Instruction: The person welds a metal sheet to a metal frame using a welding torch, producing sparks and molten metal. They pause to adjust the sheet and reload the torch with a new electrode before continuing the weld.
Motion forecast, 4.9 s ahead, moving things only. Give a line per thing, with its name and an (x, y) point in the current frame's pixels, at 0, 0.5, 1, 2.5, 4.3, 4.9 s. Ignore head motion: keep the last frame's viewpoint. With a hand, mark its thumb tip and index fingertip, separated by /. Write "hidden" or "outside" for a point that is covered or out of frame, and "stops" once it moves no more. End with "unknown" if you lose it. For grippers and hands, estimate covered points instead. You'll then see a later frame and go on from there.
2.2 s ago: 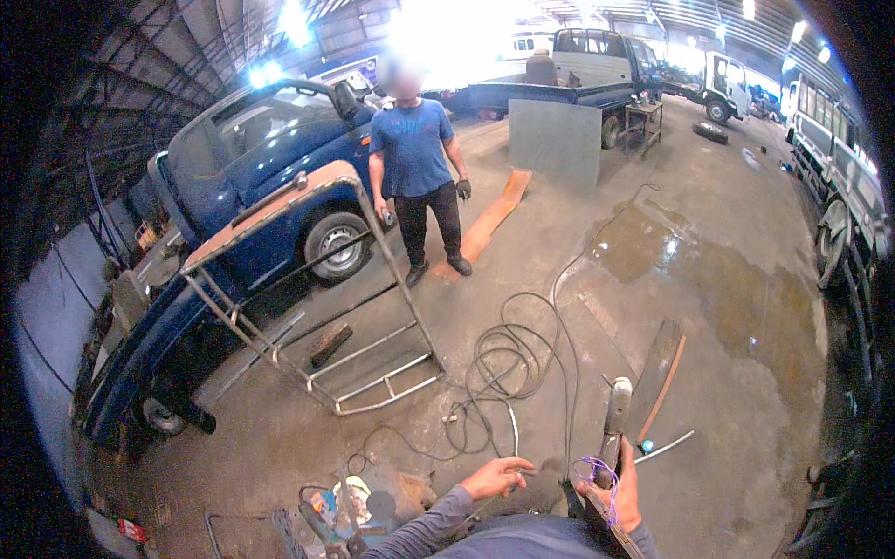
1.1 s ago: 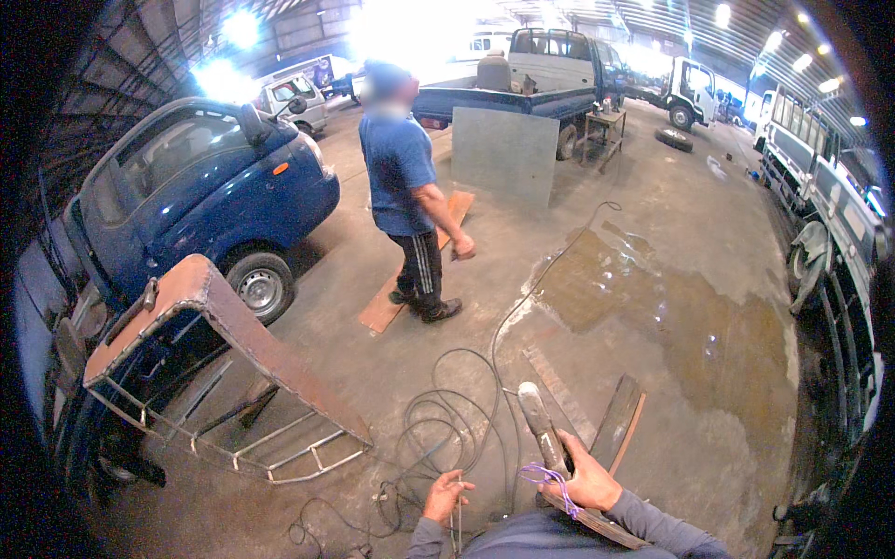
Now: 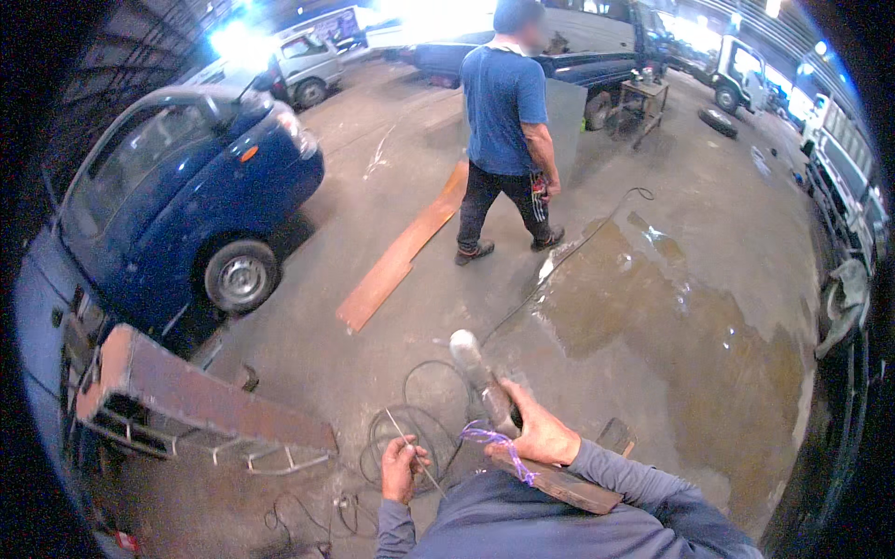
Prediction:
welding electrode holder: (485, 384) (457, 280) (423, 224) (225, 314) (220, 267) (208, 262)
thin welding electrode rod: (415, 451) (376, 343) (401, 186) (204, 312) (253, 195) (223, 188)
brown handheld welding shield with purple cord: (554, 479) (509, 363) (475, 281) (282, 219) (178, 252) (170, 261)
left hand: (412, 447)/(414, 437) (377, 344)/(375, 335) (410, 220)/(415, 210) (222, 307)/(218, 314) (249, 192)/(254, 198) (222, 189)/(219, 192)
right hand: (489, 447)/(501, 379) (460, 324)/(474, 281) (428, 257)/(437, 227) (249, 301)/(228, 306) (221, 255)/(212, 277) (208, 255)/(200, 275)

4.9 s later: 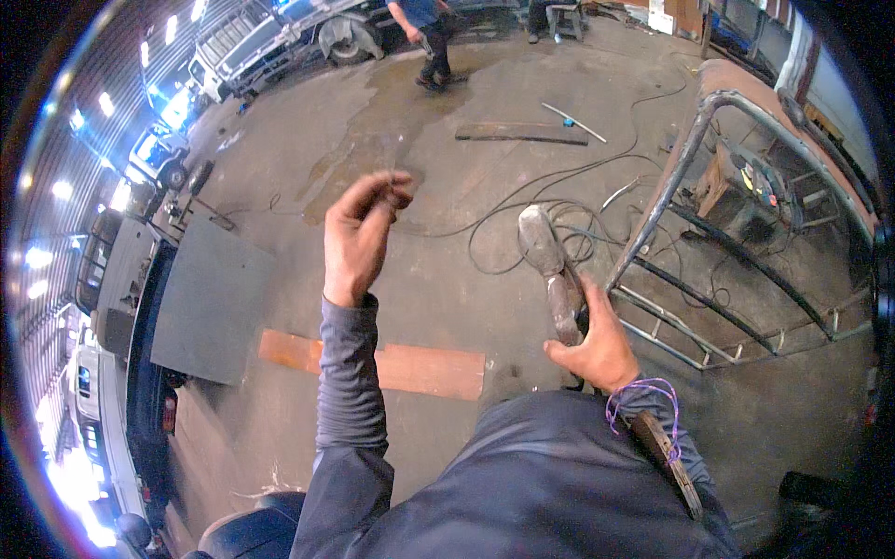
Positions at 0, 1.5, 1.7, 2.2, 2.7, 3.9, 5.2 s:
welding electrode holder: (555, 275) (548, 274) (546, 281) (553, 295) (566, 293) (574, 286) (561, 275)
thin welding electrode rod: (390, 193) (434, 197) (434, 206) (449, 214) (473, 196) (499, 184) (468, 95)
brown handheld welding shield with purple cord: (666, 461) (659, 448) (655, 446) (657, 454) (656, 459) (658, 458) (621, 506)
left hand: (392, 195)/(404, 177) (426, 234)/(444, 219) (481, 284)/(493, 277) (544, 395)/(545, 378) (570, 399)/(575, 376) (593, 401)/(588, 379) (548, 369)/(548, 359)
right hand: (553, 340)/(586, 270) (554, 341)/(584, 269) (551, 348)/(578, 279) (552, 361)/(581, 296) (553, 357)/(581, 302) (553, 351)/(584, 299) (568, 363)/(569, 314)

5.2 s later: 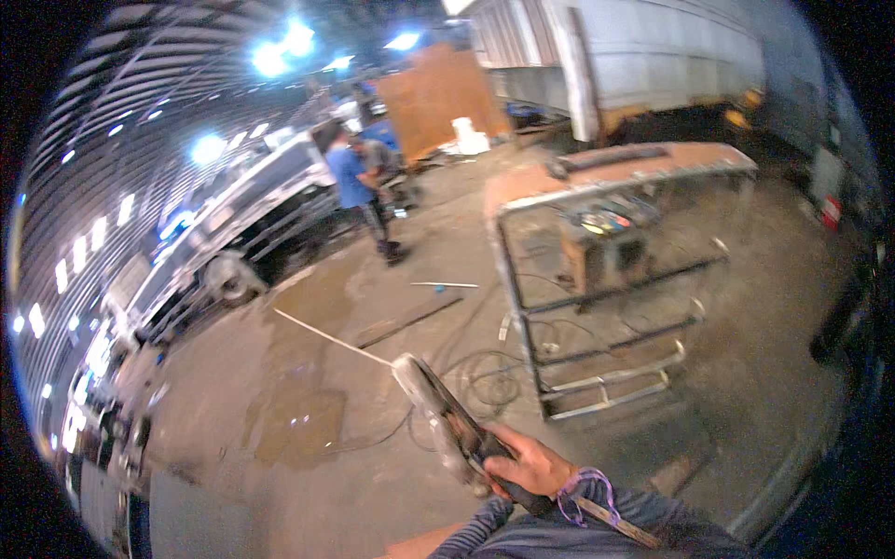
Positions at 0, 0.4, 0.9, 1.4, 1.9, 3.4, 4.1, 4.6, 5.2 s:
welding electrode holder: (447, 419) (455, 451) (508, 423) (590, 362) (726, 354) (556, 544) (468, 457) (443, 397) (435, 363)
thin welding electrode rod: (333, 338) (367, 344) (436, 288) (553, 255) (722, 220) (587, 430) (476, 332) (453, 277) (461, 270)
brown handheld welding shield with purple cord: (615, 523) outside outside (682, 515) (671, 492) (401, 547) (379, 530) (370, 486) (409, 344)
left hand: (522, 489)/(519, 482) (488, 548)/(490, 547) (482, 527)/(488, 524) (666, 520)/(696, 495) (651, 481)/(669, 460) (395, 547)/(386, 548) (380, 532)/(376, 530) (367, 488)/(363, 488) (398, 347)/(401, 345)
right hand: (485, 468)/(472, 439) (467, 498)/(468, 475) (505, 473)/(505, 460) (597, 407)/(588, 386) (716, 382)/(720, 364) outside/(559, 544) (447, 477)/(479, 461) (417, 419)/(455, 405) (413, 380)/(449, 369)

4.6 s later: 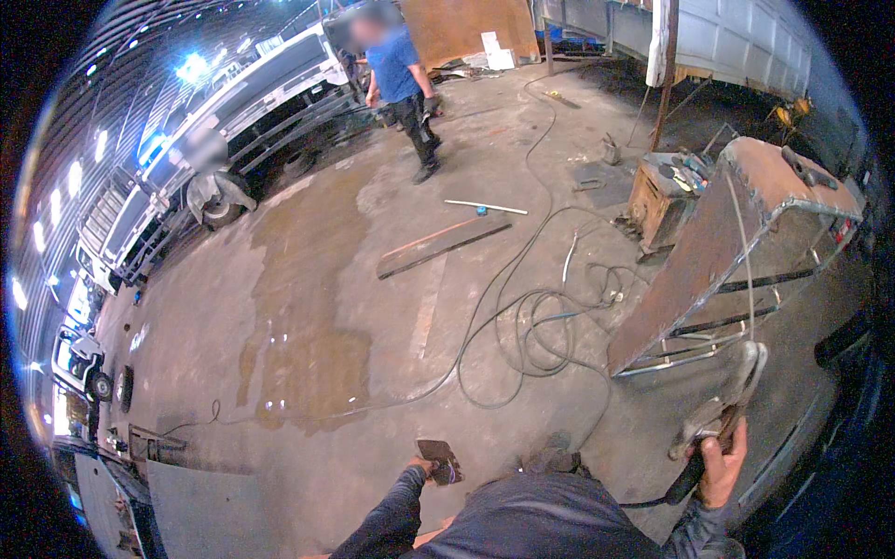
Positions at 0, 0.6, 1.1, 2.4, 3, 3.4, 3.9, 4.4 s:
welding electrode holder: (727, 405) (693, 356) (683, 364) (635, 339) (636, 355) (639, 350) (636, 334) (625, 352)
thin welding electrode rod: (745, 259) (708, 235) (724, 260) (640, 254) (642, 268) (640, 263) (640, 234) (636, 247)
brown handheld welding shield with purple cord: (439, 461) (523, 290) (584, 193) (543, 343) (547, 358) (540, 357) (562, 356) (562, 376)
left hand: (438, 465)/(427, 463) (510, 293)/(509, 289) (559, 199)/(558, 190) (548, 325)/(547, 320) (559, 341)/(555, 332) (549, 343)/(543, 336) (573, 340)/(566, 334) (579, 367)/(581, 358)
right hand: (709, 439)/(723, 409) (684, 385)/(702, 363) (661, 385)/(688, 373) (631, 364)/(640, 353) (631, 378)/(638, 367) (628, 374)/(640, 362) (630, 366)/(644, 345) (619, 379)/(634, 359)

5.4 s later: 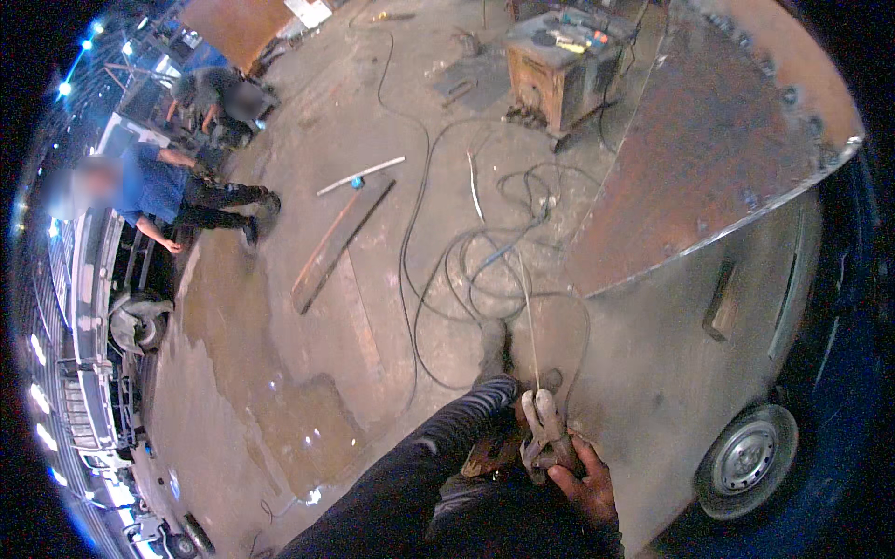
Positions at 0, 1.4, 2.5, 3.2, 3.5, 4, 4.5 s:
welding electrode holder: (550, 436) (487, 296) (596, 358) (626, 352) (616, 364) (571, 349) (512, 317)
thin welding electrode rod: (530, 319) (455, 161) (552, 162) (561, 160) (567, 154) (532, 126) (506, 121)
brown handheld welding shield with purple cord: (492, 447) (489, 333) (444, 343) (460, 347) (461, 343) (456, 307) (438, 279)
left hand: (513, 409)/(513, 395) (497, 302)/(501, 289) (426, 331)/(414, 318) (452, 334)/(444, 317) (444, 330)/(434, 317) (445, 288)/(441, 277) (436, 258)/(435, 251)
right hand: (552, 471)/(564, 441) (480, 342)/(509, 308) (600, 412)/(621, 356) (624, 411)/(635, 355) (622, 424)/(640, 365) (577, 408)/(608, 347) (503, 373)/(550, 324)

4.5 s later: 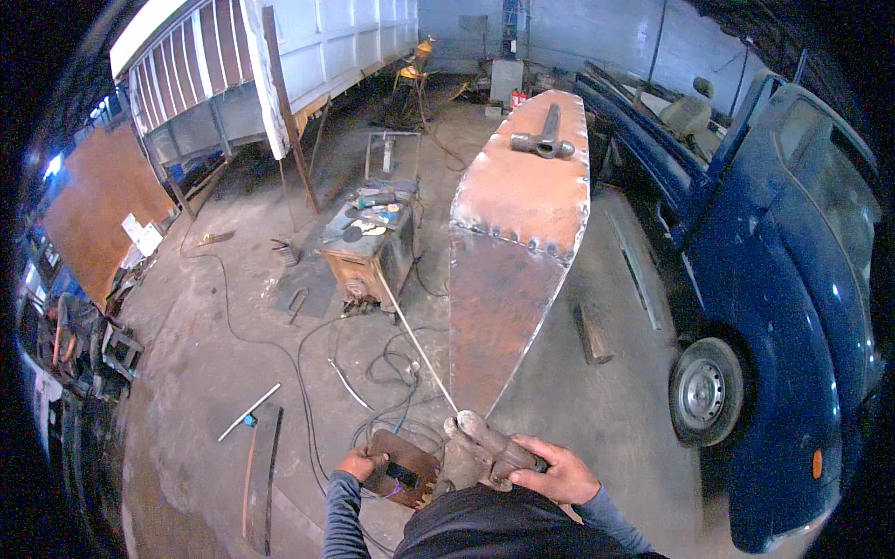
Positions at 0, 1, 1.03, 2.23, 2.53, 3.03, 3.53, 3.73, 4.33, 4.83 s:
welding electrode holder: (492, 450) (470, 471) (472, 474) (534, 442) (528, 453) (543, 466) (547, 481) (553, 472) (552, 462) (548, 464)
thin welding electrode rod: (417, 342) (406, 358) (405, 360) (424, 386) (423, 399) (448, 405) (447, 419) (457, 408) (455, 405) (448, 409)
brown handheld welding shield with purple cord: (400, 470) (395, 477) (395, 479) (453, 516) (457, 514) (464, 513) (472, 515) stops
left hand: (390, 456)/(382, 452) (380, 465)/(377, 455) (380, 466)/(377, 456) (443, 508)/(427, 502) (449, 507)/(431, 500) (459, 501)/(443, 495) stops
right hand: (514, 478)/(514, 439) (489, 507)/(495, 466) (490, 506)/(496, 466) (556, 461)/(542, 431) (555, 471)/(540, 444) (569, 488)/(552, 459) (575, 494)/(558, 466) (578, 492)/(564, 463) (576, 484)/(563, 455) (572, 483)/(558, 453)

